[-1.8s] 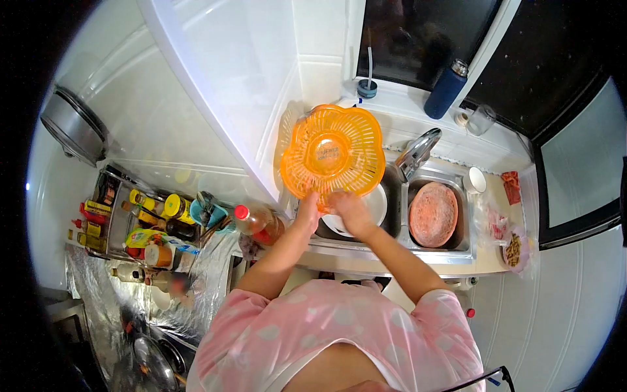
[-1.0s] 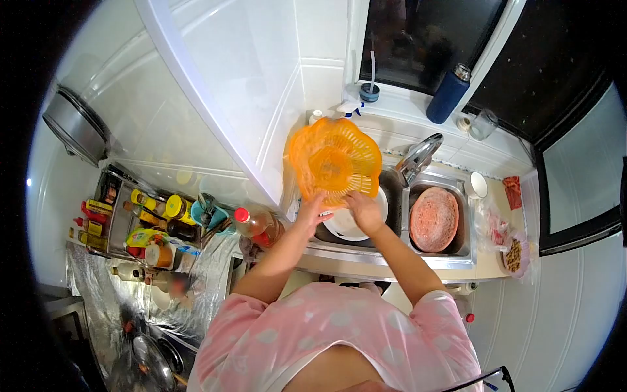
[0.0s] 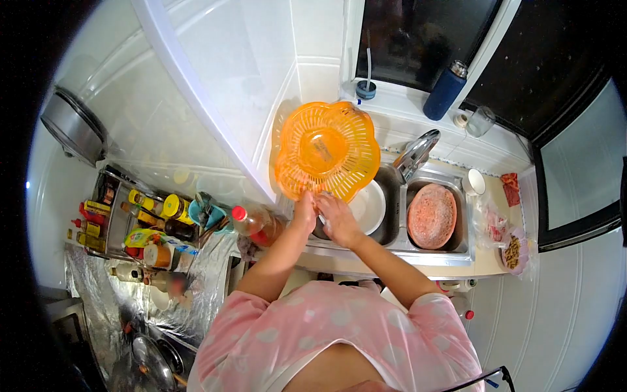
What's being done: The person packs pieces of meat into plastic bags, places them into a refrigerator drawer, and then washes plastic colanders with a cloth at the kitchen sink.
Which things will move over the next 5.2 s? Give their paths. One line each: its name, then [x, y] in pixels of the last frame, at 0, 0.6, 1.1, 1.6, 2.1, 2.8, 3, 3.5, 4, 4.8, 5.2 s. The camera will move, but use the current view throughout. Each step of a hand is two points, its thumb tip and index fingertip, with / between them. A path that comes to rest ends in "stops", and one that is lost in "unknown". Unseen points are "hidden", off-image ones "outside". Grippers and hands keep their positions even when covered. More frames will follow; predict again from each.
orange plastic colander: [326, 153] [332, 157] [338, 158] [342, 170] [340, 172] [347, 176] [349, 179] [346, 180] [331, 171] [344, 189] [349, 197]
grey dishcloth: hidden [324, 201] [334, 201] [373, 181] [364, 182] [330, 182] [353, 153] [340, 156] [351, 194] [376, 186] [396, 198]
left hand: [311, 192]/[318, 188] [317, 193]/[322, 189] [325, 191]/[329, 188] [316, 194]/[322, 189] [320, 200]/[321, 191] [325, 211]/[324, 199] [328, 211]/[327, 197] [326, 214]/[325, 199] [312, 203]/[311, 191] [309, 192]/[305, 188] [298, 190]/[306, 191]
right hand: [328, 218]/[320, 202] [333, 216]/[328, 202] [340, 210]/[336, 199] [364, 197]/[367, 178] [360, 196]/[357, 181] [332, 196]/[329, 194] [346, 168]/[347, 161] [342, 174]/[338, 167] [352, 200]/[350, 193] [370, 184]/[365, 183] [396, 190]/[385, 190]

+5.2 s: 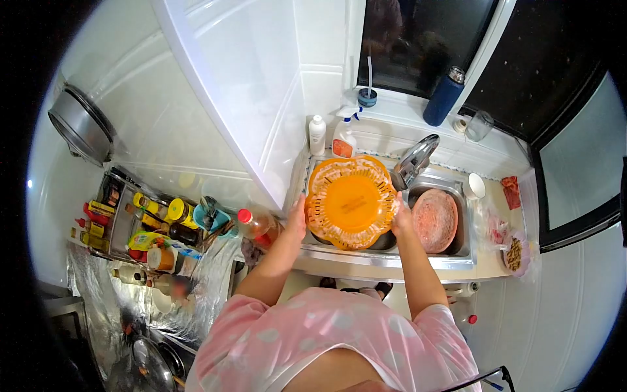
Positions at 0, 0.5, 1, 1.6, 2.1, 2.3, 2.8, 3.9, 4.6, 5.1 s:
orange plastic colander: [352, 202] [349, 208] [352, 205] [359, 201] [355, 189] [340, 198] [341, 208] [336, 199] [364, 196] [357, 207]
grey dishcloth: [398, 202] [357, 185] [364, 174] [384, 168] [359, 204] [379, 199] [377, 183] [368, 201] [398, 212] [401, 223]
left hand: [302, 195]/[310, 196] [317, 193]/[326, 196] [319, 195]/[327, 200] [337, 199]/[340, 200] [322, 197]/[333, 192] [312, 205]/[323, 200] [304, 211]/[311, 213] [305, 200]/[313, 200] [358, 210]/[352, 204] [367, 228]/[367, 218]
right hand: [398, 194]/[387, 194] [356, 208]/[356, 187] [355, 186]/[353, 167] [383, 175]/[375, 165] [366, 227]/[361, 208] [382, 213]/[384, 198] [380, 184]/[372, 177] [366, 220]/[368, 200] [405, 213]/[396, 215] [405, 224]/[403, 224]

